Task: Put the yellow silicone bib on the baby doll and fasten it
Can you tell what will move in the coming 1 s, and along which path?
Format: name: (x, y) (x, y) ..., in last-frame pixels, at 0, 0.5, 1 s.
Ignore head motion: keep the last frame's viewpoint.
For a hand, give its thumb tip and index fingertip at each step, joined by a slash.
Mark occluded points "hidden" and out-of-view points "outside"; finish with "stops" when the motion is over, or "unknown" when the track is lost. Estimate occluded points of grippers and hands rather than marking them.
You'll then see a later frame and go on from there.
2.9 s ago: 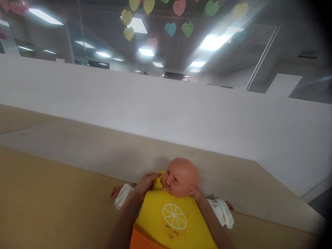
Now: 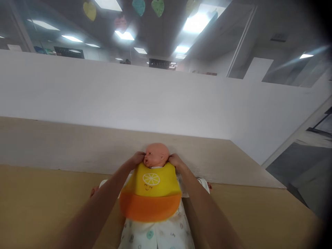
left hand: (148, 160)/(149, 158) (147, 161)/(149, 157) (133, 184)/(135, 180)
right hand: (168, 161)/(165, 161) (170, 161)/(167, 160) (180, 191)/(177, 180)

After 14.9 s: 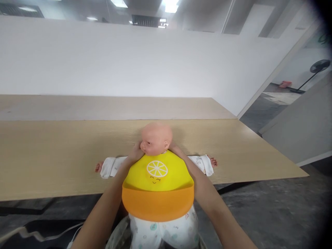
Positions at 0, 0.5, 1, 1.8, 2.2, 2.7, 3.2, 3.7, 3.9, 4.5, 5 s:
left hand: (148, 148)/(150, 148) (147, 148)/(150, 147) (147, 145)/(149, 141) (146, 146)/(149, 141) (146, 146)/(150, 141) (147, 147)/(151, 142) (148, 145)/(151, 141) (145, 145)/(147, 139) (143, 143)/(146, 139) (144, 144)/(145, 140) (140, 143)/(140, 140)

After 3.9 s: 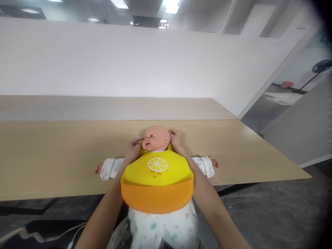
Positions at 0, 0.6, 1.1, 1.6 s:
left hand: (144, 144)/(146, 139) (144, 144)/(145, 140) (140, 143)/(140, 141) (143, 151)/(145, 146)
right hand: (167, 130)/(168, 136) (168, 130)/(166, 135) (177, 124)/(175, 127) (157, 153)/(153, 155)

